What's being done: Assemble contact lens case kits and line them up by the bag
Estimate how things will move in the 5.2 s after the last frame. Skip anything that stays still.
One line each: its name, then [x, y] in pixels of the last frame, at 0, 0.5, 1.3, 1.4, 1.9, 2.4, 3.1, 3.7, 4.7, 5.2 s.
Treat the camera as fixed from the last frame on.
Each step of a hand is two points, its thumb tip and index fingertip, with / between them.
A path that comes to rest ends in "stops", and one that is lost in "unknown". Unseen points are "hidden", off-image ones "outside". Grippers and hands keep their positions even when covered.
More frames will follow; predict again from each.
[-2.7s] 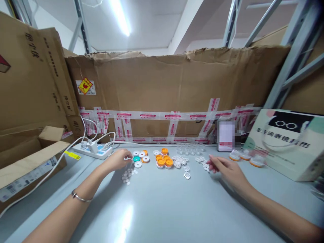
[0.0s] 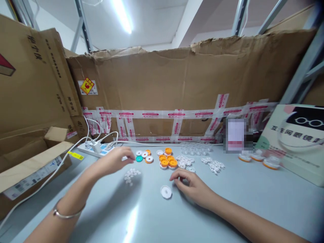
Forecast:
white round gear housing: [166, 192] [166, 189] [165, 185] [165, 184] [166, 186] stops
left hand: [133, 161]/[134, 164] [103, 173]/[106, 173] [105, 171]/[108, 174] [114, 168]/[117, 172] [162, 182]/[164, 184] [162, 185]/[163, 188] [159, 188]/[167, 191] [158, 189]/[166, 191] [151, 180]/[159, 180] [139, 176]/[141, 176]
right hand: [176, 181]/[171, 184] [166, 194]/[163, 189] [166, 190]/[162, 183] [166, 189]/[162, 183] [163, 190]/[158, 186] [163, 191]/[159, 188] [166, 190]/[164, 186] stops

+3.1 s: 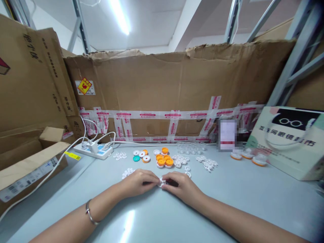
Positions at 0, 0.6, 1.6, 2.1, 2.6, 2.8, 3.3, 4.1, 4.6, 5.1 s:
left hand: [157, 184]/[163, 186] [156, 184]/[163, 187] [149, 176]/[156, 177] [137, 174]/[139, 173] [136, 171]/[135, 176] [140, 173]/[142, 175] [158, 181]/[156, 184] [136, 169]/[136, 170] [131, 173]/[135, 178] [158, 174]/[161, 176]
right hand: [163, 186]/[160, 182] [162, 187]/[159, 184] [163, 188]/[162, 182] [164, 188]/[160, 183] [164, 189]/[160, 183] [164, 188]/[159, 183] [163, 188]/[158, 183] [164, 189]/[159, 183] [165, 177]/[162, 170] [165, 175]/[162, 174]

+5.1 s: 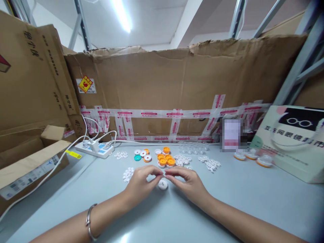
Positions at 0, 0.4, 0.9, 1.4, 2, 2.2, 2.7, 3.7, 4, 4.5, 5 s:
white round gear housing: [163, 184] [162, 184] [161, 184] [161, 184] [163, 182] [163, 179] [167, 178] [171, 173] stops
orange screw cap: [163, 161] [163, 161] [163, 161] [163, 161] [163, 161] [163, 161] [162, 159] [165, 170] [165, 169] [167, 172] [167, 174]
small white gear: [164, 173] [165, 177] [163, 182] hidden hidden hidden hidden hidden hidden hidden hidden
left hand: [160, 175]/[163, 177] [163, 184]/[163, 175] [163, 190]/[162, 181] [163, 191]/[161, 182] [164, 188]/[165, 178] [164, 185]/[163, 176] [163, 164]/[164, 157] [165, 168]/[167, 165] [165, 167]/[166, 165] [168, 173]/[166, 169] [168, 177]/[168, 171]
right hand: [167, 176]/[164, 174] [168, 178]/[164, 180] [167, 184]/[163, 187] [167, 189]/[164, 189] [162, 189]/[163, 174] [163, 185]/[163, 174] [166, 183]/[166, 173] [171, 177]/[169, 168] [170, 178]/[172, 170] [169, 180]/[172, 174] [169, 179]/[171, 171]

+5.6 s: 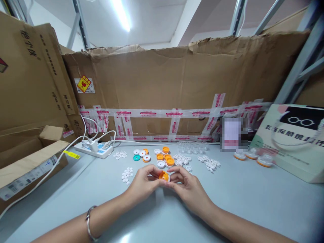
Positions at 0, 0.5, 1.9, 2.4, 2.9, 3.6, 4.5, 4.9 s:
white round gear housing: [168, 178] [161, 191] [161, 194] [162, 198] stops
orange screw cap: [164, 177] [161, 186] [161, 189] stops
white lens holder stem: hidden hidden hidden [175, 163] [162, 168] [161, 170] [163, 176] [163, 177]
white lens basket: [188, 175] [188, 175] [188, 175] [188, 175] [188, 175] [188, 171] [168, 175] [166, 177]
left hand: [167, 182]/[163, 178] [162, 193]/[164, 187] [162, 196]/[165, 190] [167, 182]/[164, 176] [159, 172]/[159, 170] [159, 174]/[159, 171] [162, 180]/[161, 176] [162, 179]/[162, 177]
right hand: [166, 183]/[167, 174] [169, 187]/[173, 179] [207, 172]/[208, 171] [179, 162]/[181, 163] [183, 158]/[183, 160] [185, 173]/[186, 173] [168, 178]/[165, 169] [168, 182]/[165, 177]

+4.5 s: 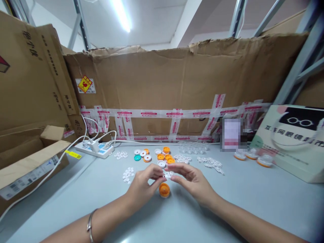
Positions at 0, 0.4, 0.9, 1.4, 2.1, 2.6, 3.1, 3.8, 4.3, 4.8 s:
white lens basket: hidden hidden hidden hidden hidden hidden [186, 167] [178, 166] [171, 170] [168, 173]
left hand: [164, 179]/[163, 176] [164, 179]/[164, 177] [165, 178]/[163, 178] [166, 178]/[164, 178] [164, 181]/[167, 181] [158, 174]/[160, 176] [159, 175]/[161, 177] [160, 175]/[161, 176] stops
right hand: [170, 177]/[167, 168] [171, 181]/[168, 176] [172, 183]/[170, 180] [175, 184]/[165, 180] [170, 179]/[168, 172] [199, 156]/[197, 157] [187, 167]/[187, 166] [179, 165]/[177, 161] [171, 171]/[170, 166] [168, 175]/[167, 171]

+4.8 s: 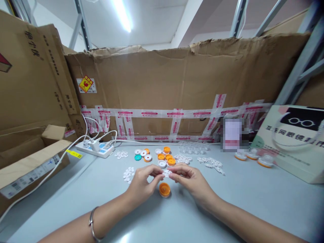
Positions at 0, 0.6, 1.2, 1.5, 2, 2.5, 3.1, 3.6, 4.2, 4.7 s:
orange screw cap: [165, 190] [165, 190] [164, 189] [164, 189] [163, 190] [163, 186] [162, 173] stops
white lens holder stem: [166, 173] [168, 175] [167, 179] [165, 185] [163, 186] [163, 183] [163, 168] [161, 167] stops
white lens basket: [169, 173] [169, 174] [168, 178] [165, 184] hidden hidden hidden hidden hidden hidden
clear plastic cup: hidden hidden hidden hidden hidden [205, 151] [205, 151] [208, 146] [159, 164] [157, 166]
left hand: [162, 175]/[164, 177] [163, 176]/[165, 178] [166, 199]/[162, 180] [167, 201]/[161, 188] [167, 200]/[162, 190] [169, 195]/[166, 183] [166, 178]/[164, 169] [163, 173]/[163, 167] stops
right hand: [168, 174]/[167, 171] [170, 175]/[169, 170] [167, 179]/[165, 175] [165, 186]/[160, 183] [165, 187]/[161, 194] [166, 182]/[164, 185] [203, 139]/[202, 134] [208, 142]/[205, 139] [162, 162]/[158, 156] [159, 166]/[156, 162]

